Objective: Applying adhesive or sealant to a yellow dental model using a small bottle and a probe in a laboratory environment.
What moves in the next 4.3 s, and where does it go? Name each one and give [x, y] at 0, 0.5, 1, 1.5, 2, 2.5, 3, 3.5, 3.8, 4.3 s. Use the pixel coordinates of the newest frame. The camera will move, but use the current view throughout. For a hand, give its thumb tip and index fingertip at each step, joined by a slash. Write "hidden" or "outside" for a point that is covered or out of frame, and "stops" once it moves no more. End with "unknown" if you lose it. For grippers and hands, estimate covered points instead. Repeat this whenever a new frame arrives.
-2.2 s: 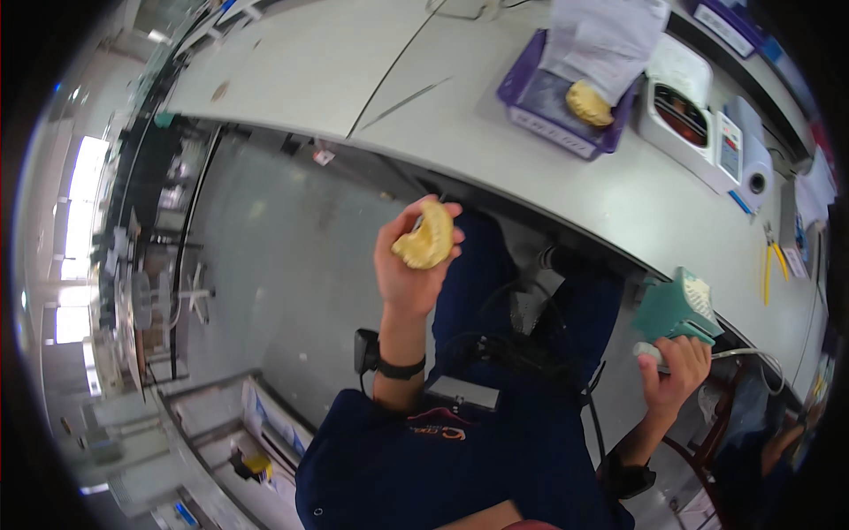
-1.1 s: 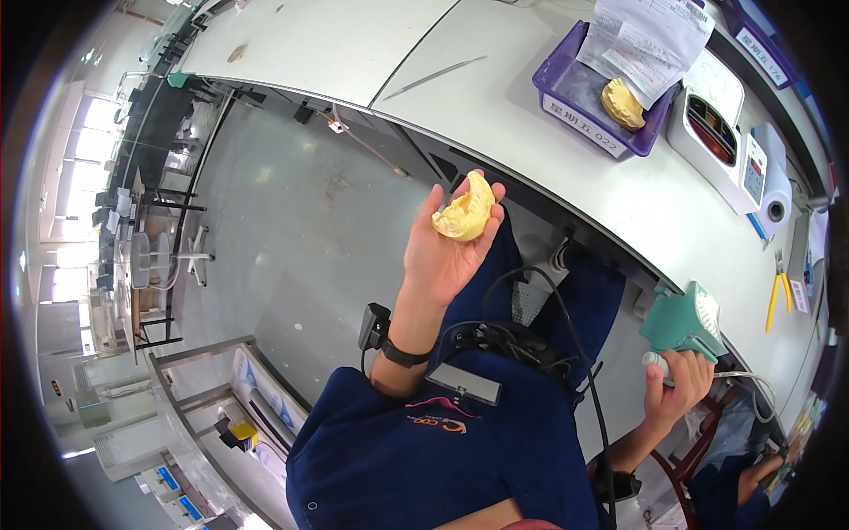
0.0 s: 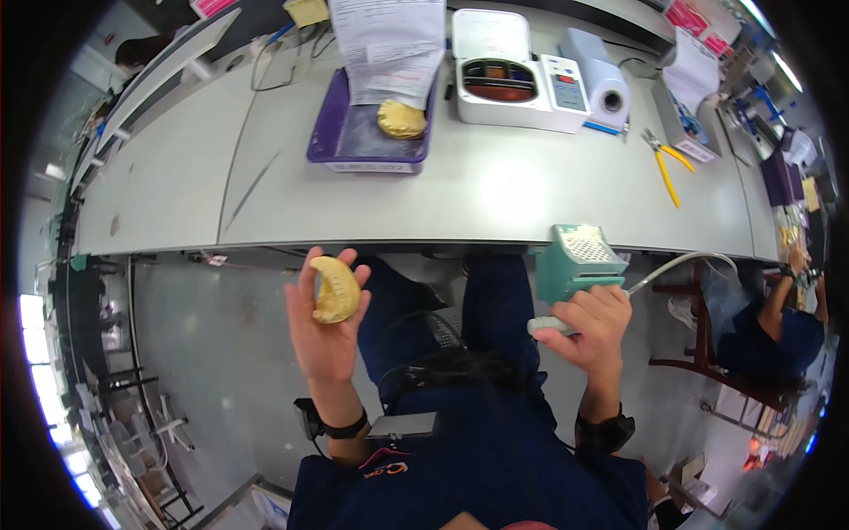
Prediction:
yellow plaster dental model: [336, 290] [344, 307] [336, 313] [339, 318] [341, 310] [353, 309] stops
grey air nozzle with hose: [552, 326] [562, 317] [564, 320] stops
left hand: [286, 287]/[316, 249] [311, 296]/[324, 263] [346, 351]/[318, 263] [363, 360]/[320, 267] [364, 346]/[323, 263] [381, 335]/[346, 262] [382, 334]/[349, 261] unknown
right hand: [530, 335]/[564, 319] [539, 328]/[570, 308] [542, 328]/[572, 310] [543, 330]/[573, 308] stops

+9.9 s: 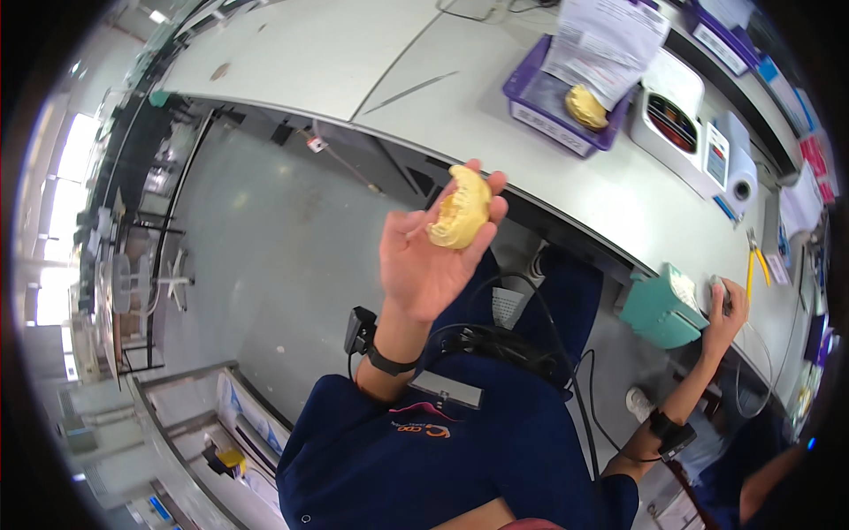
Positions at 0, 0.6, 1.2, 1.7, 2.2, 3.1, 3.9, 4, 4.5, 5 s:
yellow plaster dental model: [460, 209] [459, 213] [539, 211] [601, 184] [620, 198] stops
thin metal probe: [409, 91] [409, 91] [409, 91] [409, 91] [409, 91] [409, 91] [409, 91] [411, 91] [313, 121] [372, 166]
left hand: [419, 213]/[475, 164] [418, 232]/[491, 164] [529, 213]/[552, 178] [599, 208]/[597, 155] [620, 222]/[629, 174] [623, 216]/[621, 181] [394, 106]/[382, 94] [398, 102]/[390, 92] [318, 127]/[323, 126] [374, 198]/[384, 178]
right hand: [719, 289]/[723, 284] [719, 275]/[722, 267] [716, 290]/[723, 281] [709, 305]/[722, 290] [710, 307]/[718, 293] [711, 308]/[718, 293] [715, 305]/[722, 289] [715, 306]/[723, 291] [715, 304]/[723, 292] [742, 317]/[748, 305]

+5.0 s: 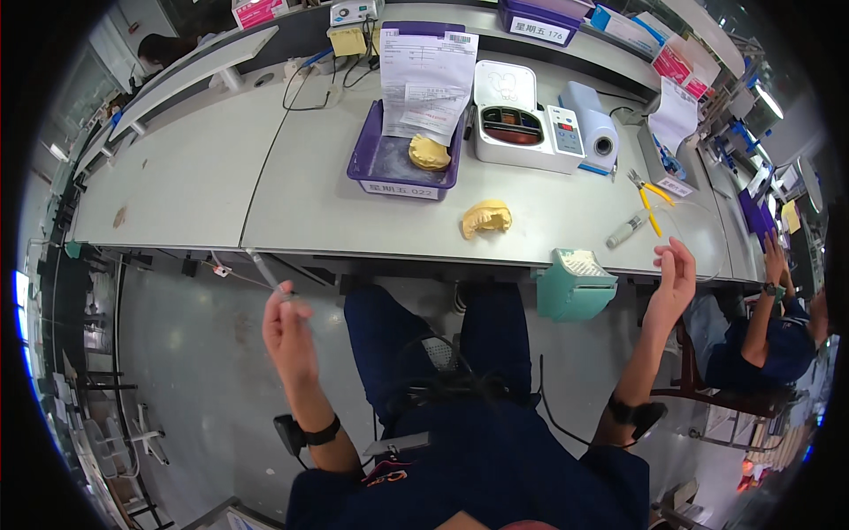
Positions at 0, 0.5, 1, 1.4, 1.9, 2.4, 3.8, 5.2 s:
yellow plaster dental model: [486, 217] [486, 217] [486, 217] [486, 217] [486, 217] [486, 217] [471, 327] [472, 319]
thin metal probe: [272, 281] [523, 305] [632, 302] [601, 295] [475, 275] [500, 265] [591, 310] [613, 300]
left hand: [284, 307]/[287, 288] [493, 307]/[498, 292] [511, 292]/[514, 256] [378, 272]/[362, 248] [391, 273]/[434, 242] [439, 296]/[507, 290] [502, 342]/[471, 290] [522, 338]/[487, 291]
right hand: [656, 254]/[657, 241] [544, 297]/[513, 277] [626, 307]/[594, 309] [593, 300]/[561, 308] [495, 233]/[449, 258] [502, 249]/[440, 268] [602, 313]/[567, 291] [623, 315]/[621, 267]

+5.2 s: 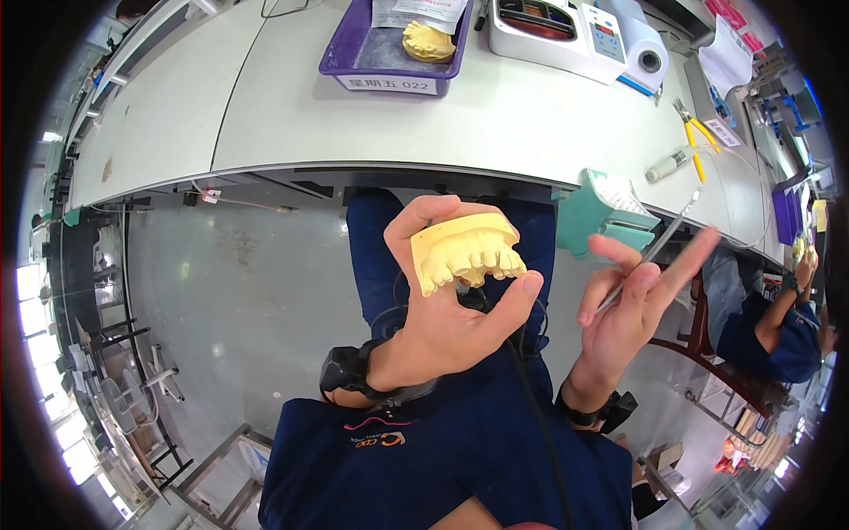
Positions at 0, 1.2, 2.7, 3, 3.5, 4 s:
yellow plaster dental model: [466, 252] [655, 350] [760, 491] [757, 496] [760, 487] [755, 494]
thin metal probe: [653, 249] [649, 425] outside [734, 521] [742, 507] [723, 528]
left hand: [532, 282]/[489, 215] [633, 388]/[666, 351] [750, 501]/[758, 488] [745, 507]/[754, 494] [752, 496]/[757, 486] [748, 499]/[752, 494]
right hand: [667, 275]/[668, 208] [649, 406]/[635, 424] outside [736, 519]/[737, 515] [745, 503]/[746, 501] [724, 528]/[724, 526]

